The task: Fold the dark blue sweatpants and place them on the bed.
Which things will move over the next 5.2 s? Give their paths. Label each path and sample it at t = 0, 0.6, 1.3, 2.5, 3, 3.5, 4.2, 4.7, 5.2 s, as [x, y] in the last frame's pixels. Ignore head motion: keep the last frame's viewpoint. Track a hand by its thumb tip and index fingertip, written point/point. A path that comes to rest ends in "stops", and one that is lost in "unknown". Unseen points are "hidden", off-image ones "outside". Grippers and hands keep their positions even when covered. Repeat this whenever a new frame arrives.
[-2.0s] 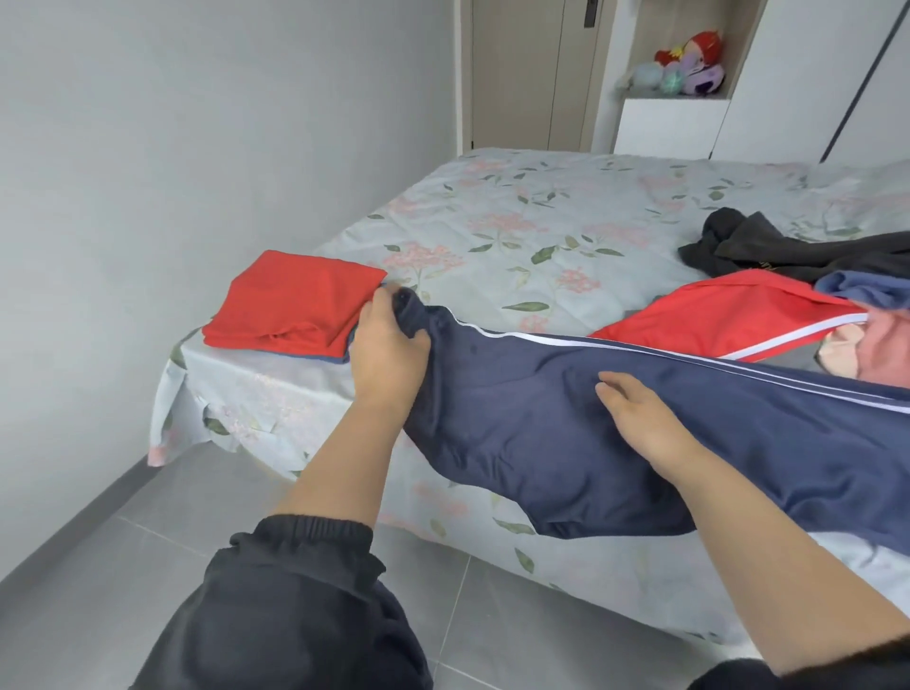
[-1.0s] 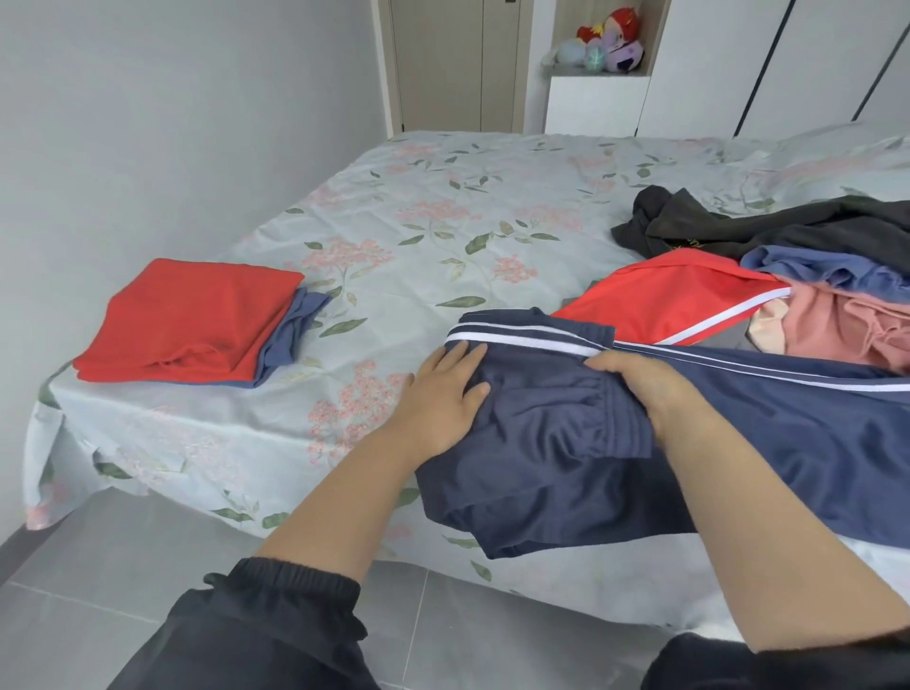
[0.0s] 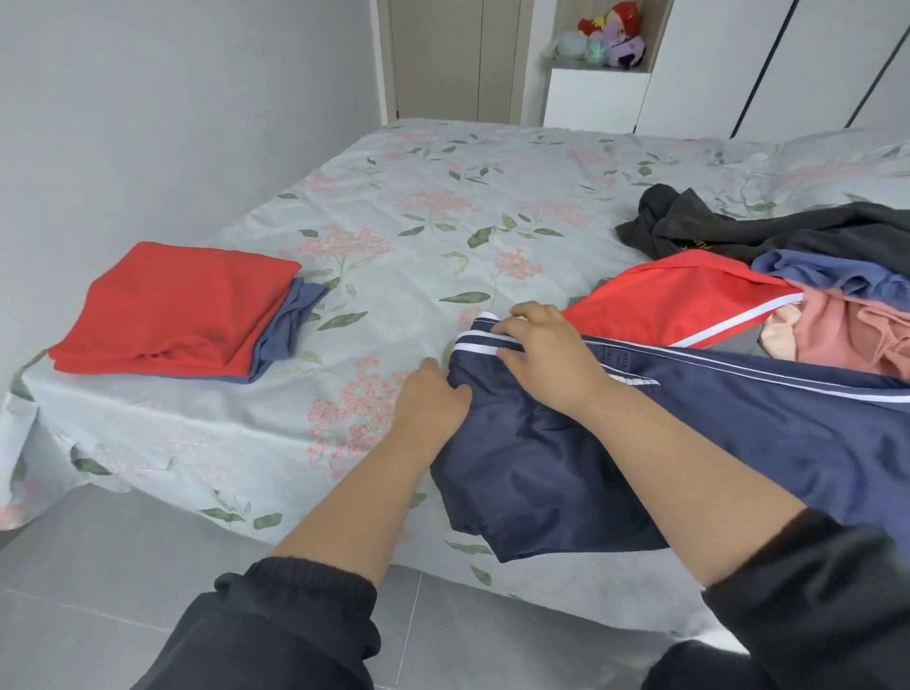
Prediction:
dark blue sweatpants with white stripes: [661, 448] [610, 447] [694, 448] [725, 448] [716, 448] [729, 447] [559, 424] [561, 419] [565, 417]
left hand: [459, 382]/[446, 377] [464, 413]/[462, 412] [489, 427]/[489, 407] [610, 319]/[627, 321] [560, 369]/[564, 329] [604, 370]/[583, 377] [421, 371]/[410, 342] [563, 438]/[558, 392] [570, 443]/[575, 391]
right hand: [499, 349]/[495, 324] [475, 330]/[485, 341] [591, 396]/[617, 344] [686, 374]/[651, 400] [621, 388]/[608, 383] [741, 439]/[733, 438] [592, 420]/[582, 420] [625, 379]/[632, 388] [626, 337]/[636, 348]

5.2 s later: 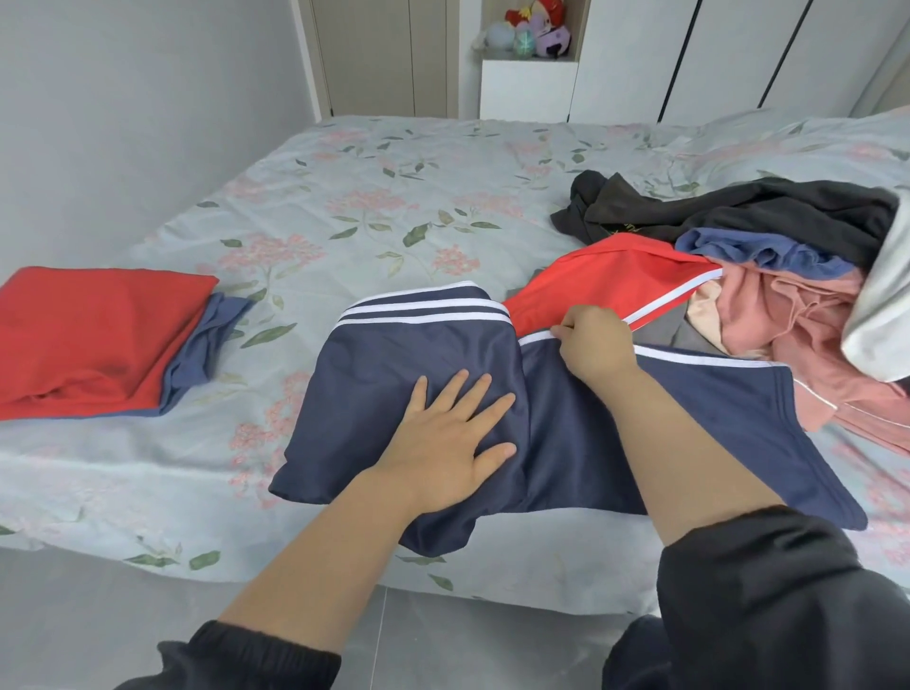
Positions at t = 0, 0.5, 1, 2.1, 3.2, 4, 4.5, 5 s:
dark blue sweatpants with white stripes: [505, 413] [498, 420] [478, 417] [603, 392] [614, 412] [451, 362] [441, 414] [449, 407]
left hand: [507, 440]/[510, 386] [488, 427]/[490, 388] [367, 370]/[355, 399] [653, 284]/[609, 246] [559, 429]/[555, 415] [456, 415]/[510, 378] [343, 385]/[335, 372] [367, 359]/[359, 357]
right hand: [560, 326]/[571, 335] [549, 353]/[535, 337] [474, 424]/[489, 379] [663, 357]/[630, 366] [653, 392]/[669, 364] [605, 354]/[594, 347] [523, 359]/[546, 370] [490, 358]/[498, 355]

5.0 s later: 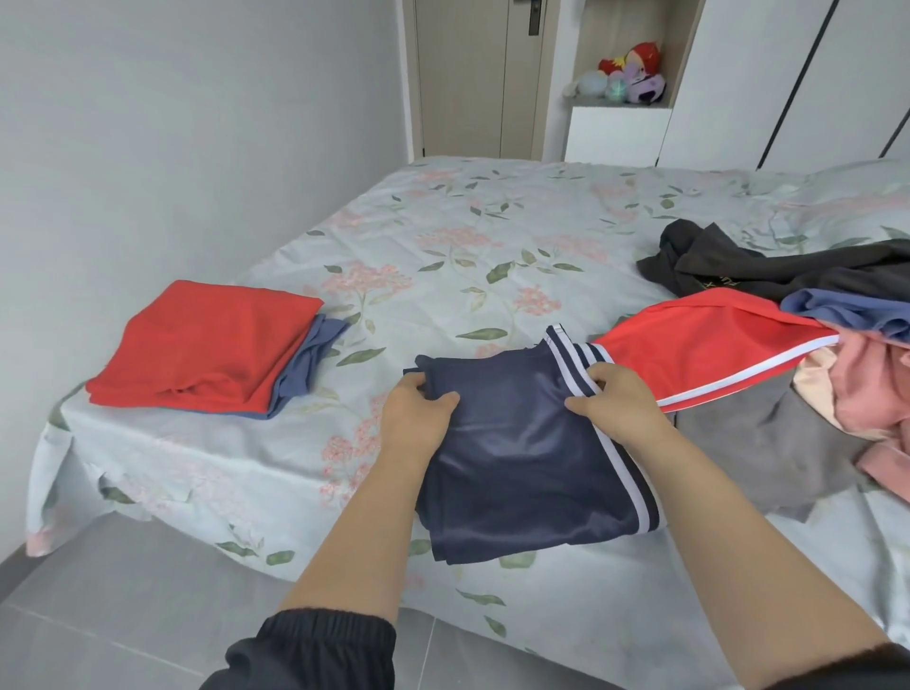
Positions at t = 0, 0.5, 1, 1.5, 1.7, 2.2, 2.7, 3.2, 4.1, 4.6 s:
dark blue sweatpants with white stripes: [526, 448] [547, 476] [549, 472] [545, 465] [542, 464] [543, 476] [541, 438] [527, 455] [526, 442] [524, 436]
left hand: [451, 391]/[444, 388] [472, 426]/[492, 420] [493, 394]/[476, 352] [475, 386]/[475, 377] [475, 374]/[470, 383] [473, 373]/[439, 380] [447, 378]/[451, 360] [484, 435]/[477, 389] [467, 531]/[491, 462] [408, 582]/[455, 551]
right hand: [571, 404]/[580, 402] [607, 455]/[592, 451] [627, 416]/[657, 420] [598, 375]/[590, 370] [587, 367]/[597, 388] [572, 380]/[594, 396] [573, 335]/[573, 338] [537, 414]/[540, 375] [544, 559]/[541, 475] [631, 507]/[589, 476]

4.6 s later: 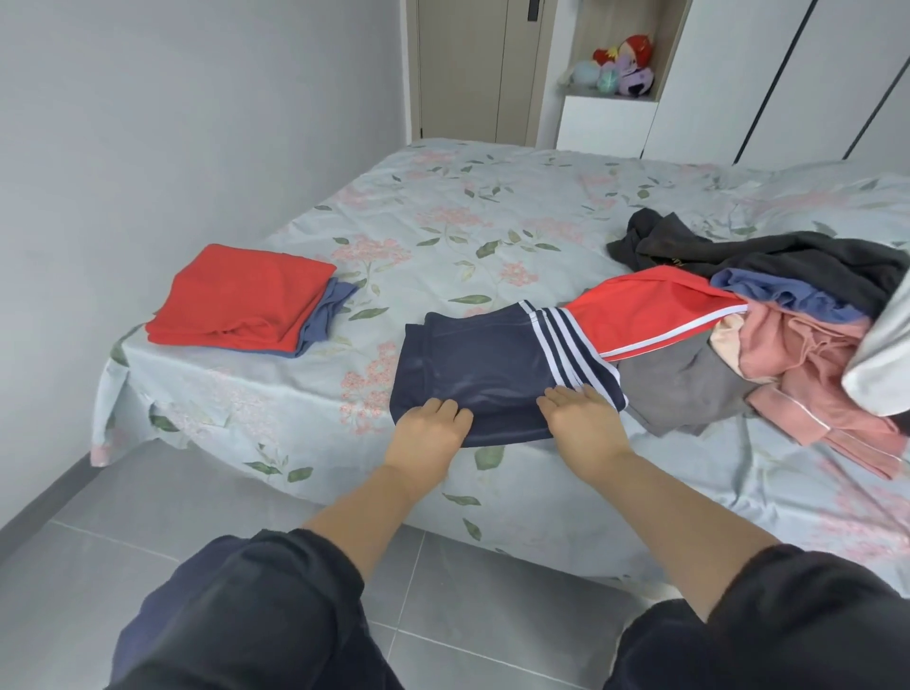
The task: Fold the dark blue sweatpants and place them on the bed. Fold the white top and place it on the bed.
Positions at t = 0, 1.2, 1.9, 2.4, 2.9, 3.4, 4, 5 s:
dark blue sweatpants with white stripes: [498, 370] [164, 263] [223, 279] [316, 300] stops
white T-shirt: hidden hidden hidden hidden outside outside outside [736, 299]
left hand: [408, 469]/[443, 448] [183, 230]/[201, 235] [245, 301]/[236, 283] [378, 306]/[370, 269] [538, 384]/[532, 337] [645, 408]/[640, 366] [673, 404]/[664, 372] [502, 306]/[542, 313]
right hand: [573, 422]/[546, 403] [347, 224]/[343, 222] [282, 300]/[293, 283] [420, 307]/[435, 281] [606, 392]/[628, 371] [684, 399]/[712, 388] [889, 378]/outside [612, 274]/[627, 303]

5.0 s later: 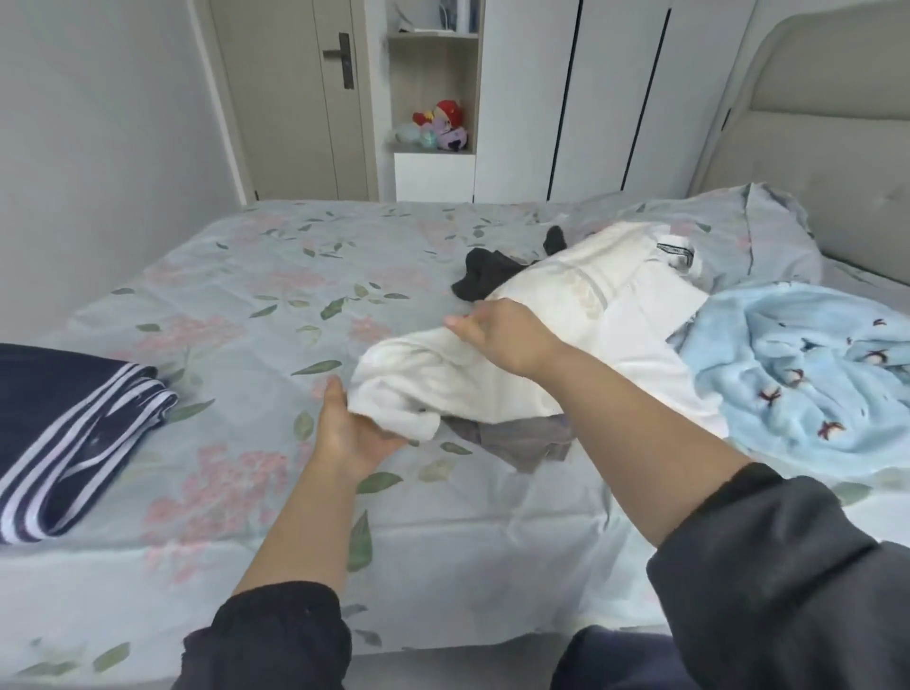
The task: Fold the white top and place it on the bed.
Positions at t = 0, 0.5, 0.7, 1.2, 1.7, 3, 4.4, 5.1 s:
white T-shirt: [555, 327] [534, 347] [505, 349] [476, 470] [463, 471] [457, 480] [471, 479] [470, 444]
left hand: [341, 373]/[390, 370] [391, 420]/[404, 385] [343, 381]/[328, 345] [292, 366]/[278, 352] [406, 453]/[406, 389] [391, 418]/[400, 401] [362, 374]/[376, 377] [349, 385]/[361, 383]
right hand: [441, 321]/[466, 346] [542, 342]/[539, 339] [471, 283]/[477, 306] [435, 328]/[472, 322] [480, 424]/[477, 435] [472, 447]/[479, 456] [467, 457]/[462, 421] [539, 389]/[537, 412]

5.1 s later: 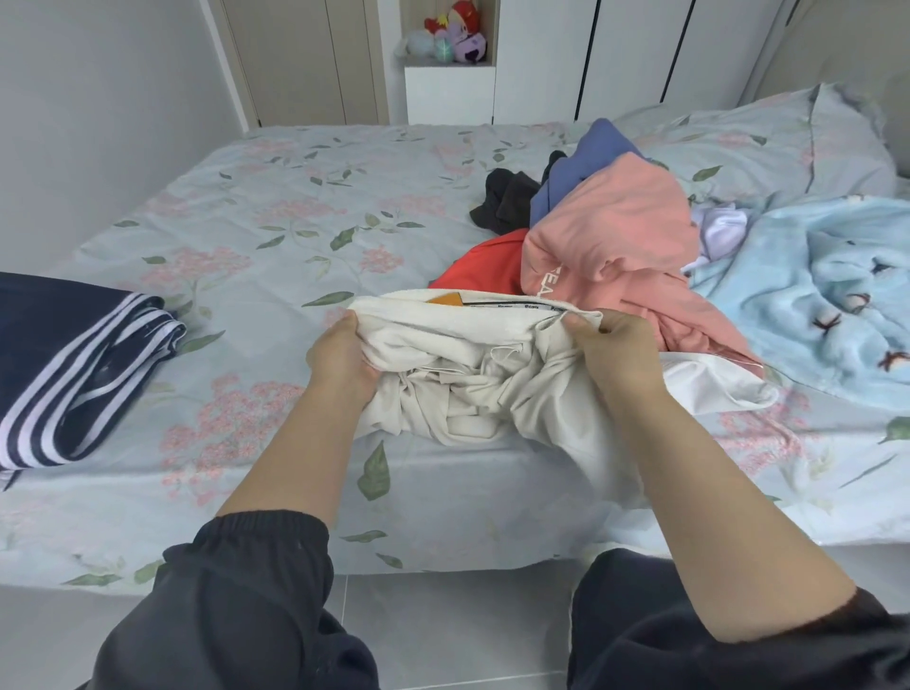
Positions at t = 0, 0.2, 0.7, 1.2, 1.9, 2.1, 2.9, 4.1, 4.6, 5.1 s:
white T-shirt: [491, 373] [505, 365] [497, 382] [391, 201] hidden hidden [355, 328] [383, 412] [375, 418] [398, 414]
left hand: [360, 314]/[372, 313] [406, 294]/[424, 303] [460, 367]/[454, 338] outside unknown
right hand: [567, 315]/[563, 341] [592, 327]/[579, 329] [557, 384]/[560, 371] [441, 25]/[422, 14] unknown

